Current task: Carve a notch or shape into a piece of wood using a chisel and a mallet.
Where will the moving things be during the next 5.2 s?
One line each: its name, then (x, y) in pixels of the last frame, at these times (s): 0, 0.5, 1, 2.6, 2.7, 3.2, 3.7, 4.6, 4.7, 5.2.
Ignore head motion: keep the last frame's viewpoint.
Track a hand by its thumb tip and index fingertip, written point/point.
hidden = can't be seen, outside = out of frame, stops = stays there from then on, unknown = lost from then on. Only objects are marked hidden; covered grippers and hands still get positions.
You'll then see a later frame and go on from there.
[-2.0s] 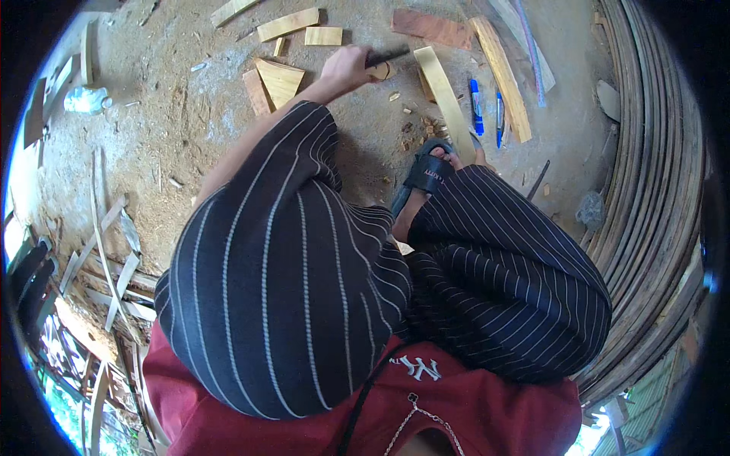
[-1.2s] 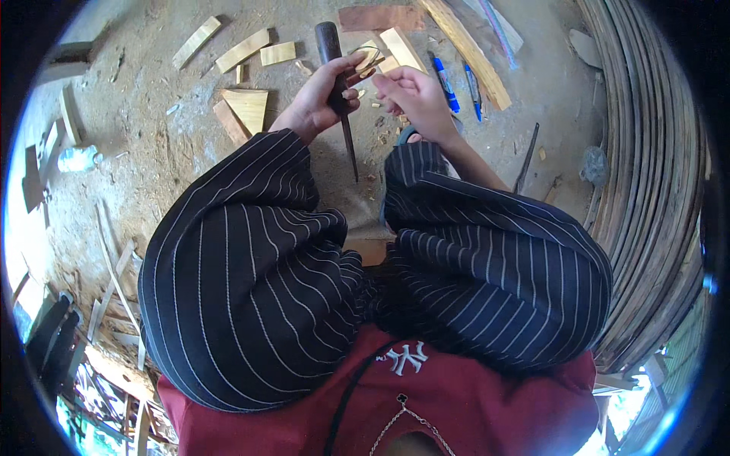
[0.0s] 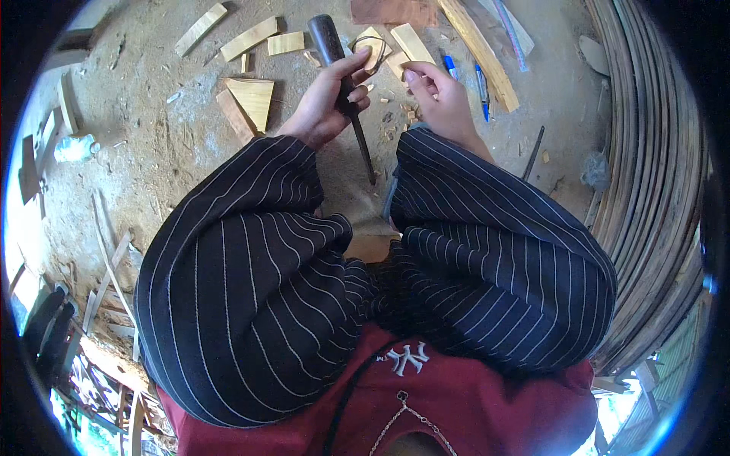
dark-handled chisel: (344, 95) (339, 72) (323, 76) (305, 26) (313, 8) (328, 28) (295, 28) (321, 35) (326, 36) (318, 36)
long pale curved wooden stick (mallet): (421, 56) (421, 56) (428, 65) (434, 74) (433, 80) (398, 110) (386, 97) (393, 103) (394, 103) (389, 104)
small wood piece with drawn outline: (371, 49) (380, 71) (344, 60) (359, 62) stops
left hand: (364, 55)/(370, 61) (356, 75)/(343, 78) (339, 63)/(330, 78) (342, 39)/(326, 37) outside (360, 28)/(354, 35) (331, 20)/(325, 31) (355, 38)/(344, 45) stops
right hand: (405, 77)/(401, 70) (404, 82)/(404, 80) (436, 110)/(454, 93) (441, 123)/(454, 110) (435, 126)/(446, 114) (425, 135)/(429, 125) (425, 133)/(424, 119) (424, 141)/(428, 131) stops

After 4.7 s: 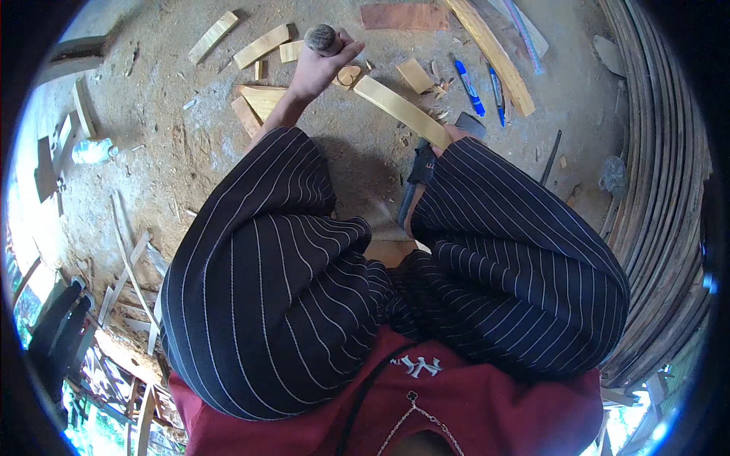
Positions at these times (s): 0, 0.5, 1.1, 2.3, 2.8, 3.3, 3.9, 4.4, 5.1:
dark-handled chisel: (328, 46) (321, 45) (329, 41) (317, 46) (318, 36) (333, 36) (337, 34) (327, 42) (323, 39)
long pale curved wooden stick (mallet): (403, 109) (397, 110) (404, 110) (393, 110) (400, 111) outside outside (352, 4) (467, 20)
left hand: (359, 48)/(349, 55) (356, 46)/(345, 55) (357, 43)/(347, 51) (354, 45)/(345, 53) (350, 38)/(343, 47) (357, 41)/(345, 49) (369, 40)/(355, 49) (361, 42)/(349, 48) (348, 37)/(343, 46)
right hand: (437, 146)/(441, 136) (435, 146)/(436, 137) (436, 147)/(438, 135) (430, 143)/(434, 130) (440, 141)/(443, 127) (496, 89)/(509, 51) (484, 76)/(504, 43) (439, 100)/(466, 76) (493, 101)/(517, 89)

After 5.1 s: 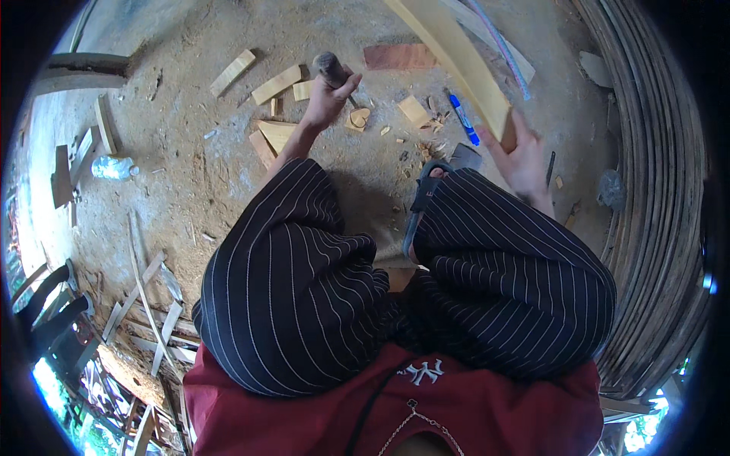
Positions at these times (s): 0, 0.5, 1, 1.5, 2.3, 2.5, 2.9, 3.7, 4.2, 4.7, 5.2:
dark-handled chisel: (338, 80) (355, 78) (344, 85) (326, 82) (294, 91) (311, 80) (294, 70) (343, 87) (367, 88) (353, 85) (344, 81)
long pale curved wooden stick (mallet): (459, 59) (539, 59) (445, 49) (406, 125) (402, 139) (407, 128) (398, 137) (394, 138) (402, 140) (408, 86) (401, 6)
left hand: (359, 78)/(355, 86) (372, 84)/(367, 91) (365, 87)/(356, 95) (351, 73)/(344, 82) (293, 73)/(291, 78) (310, 66)/(307, 72) (295, 59)/(294, 64) (369, 85)/(358, 93) (383, 95)/(372, 89) (374, 83)/(364, 85) (370, 86)/(363, 82)
right hand: (483, 131)/(505, 118) (457, 118)/(477, 91) (451, 127)/(467, 115) (434, 179)/(449, 164) (427, 180)/(442, 164) (430, 177)/(444, 161) (420, 177)/(435, 160) (419, 175)/(433, 163) (422, 172)/(434, 162) (465, 140)/(480, 112) (458, 128)/(478, 100)

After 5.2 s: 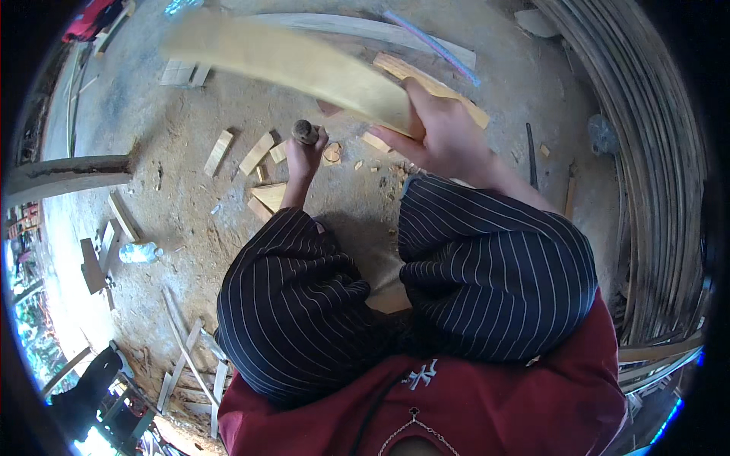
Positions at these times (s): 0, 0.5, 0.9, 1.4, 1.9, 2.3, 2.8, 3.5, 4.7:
dark-handled chisel: (307, 135) (305, 146) (312, 135) (315, 137) (291, 136) (298, 121) (275, 129) (267, 138) (287, 133)
long pale curved wooden stick (mallet): (302, 66) (307, 127) (330, 57) (313, 107) (386, 88) (376, 136) (367, 164) stops
left hand: (329, 131)/(323, 130) (317, 126)/(317, 129) (322, 135)/(319, 131) (328, 130)/(326, 133) (307, 123)/(309, 127) (313, 111)/(314, 118) (283, 115)/(284, 119) (271, 126)/(273, 130) (301, 121)/(302, 129)
right hand: (386, 144)/(400, 112) (372, 151)/(385, 121) (375, 148)/(387, 115) (375, 160)/(388, 124) (428, 150)/(439, 131) (406, 180)/(423, 167) (400, 194)/(410, 173) stops

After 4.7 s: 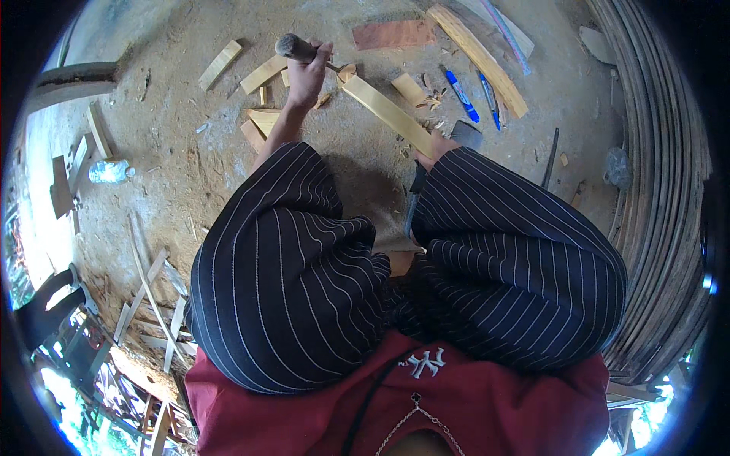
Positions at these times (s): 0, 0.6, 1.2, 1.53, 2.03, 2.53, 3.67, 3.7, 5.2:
long pale curved wooden stick (mallet): (389, 113) (390, 114) (390, 113) (390, 113) (390, 112) (393, 112) (393, 114) (394, 114) outside
right hand: (413, 153)/(430, 138) (414, 154)/(430, 140) (415, 155)/(432, 140) (412, 155)/(430, 141) (414, 153)/(430, 142) (417, 155)/(436, 145) (417, 154)/(435, 142) (418, 154)/(435, 142) (417, 75)/(439, 51)

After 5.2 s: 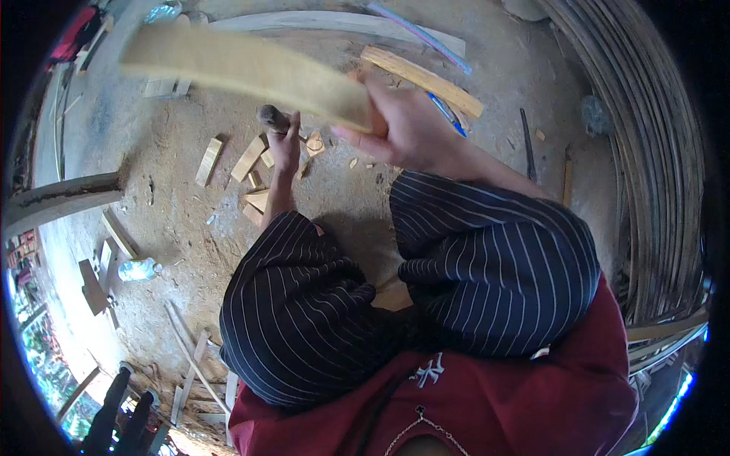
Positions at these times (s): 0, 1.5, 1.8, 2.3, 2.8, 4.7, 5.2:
dark-handled chisel: (283, 124) (291, 127) (281, 132) (287, 122) (248, 141) (285, 129) (287, 123)
long pale curved wooden stick (mallet): (260, 71) (282, 92) (377, 70) (370, 154) stops
left hand: (299, 116)/(301, 122) (309, 125)/(309, 123) (294, 120)/(290, 125) (295, 111)/(295, 109) (230, 127)/(237, 128) (292, 114)/(294, 129) (301, 112)/(300, 121)
right hand: (348, 134)/(362, 104) (359, 145)/(374, 115) (386, 132)/(404, 111) (402, 183)/(417, 164) (406, 186)/(419, 168) (407, 187)/(418, 169) (409, 182)/(419, 162)

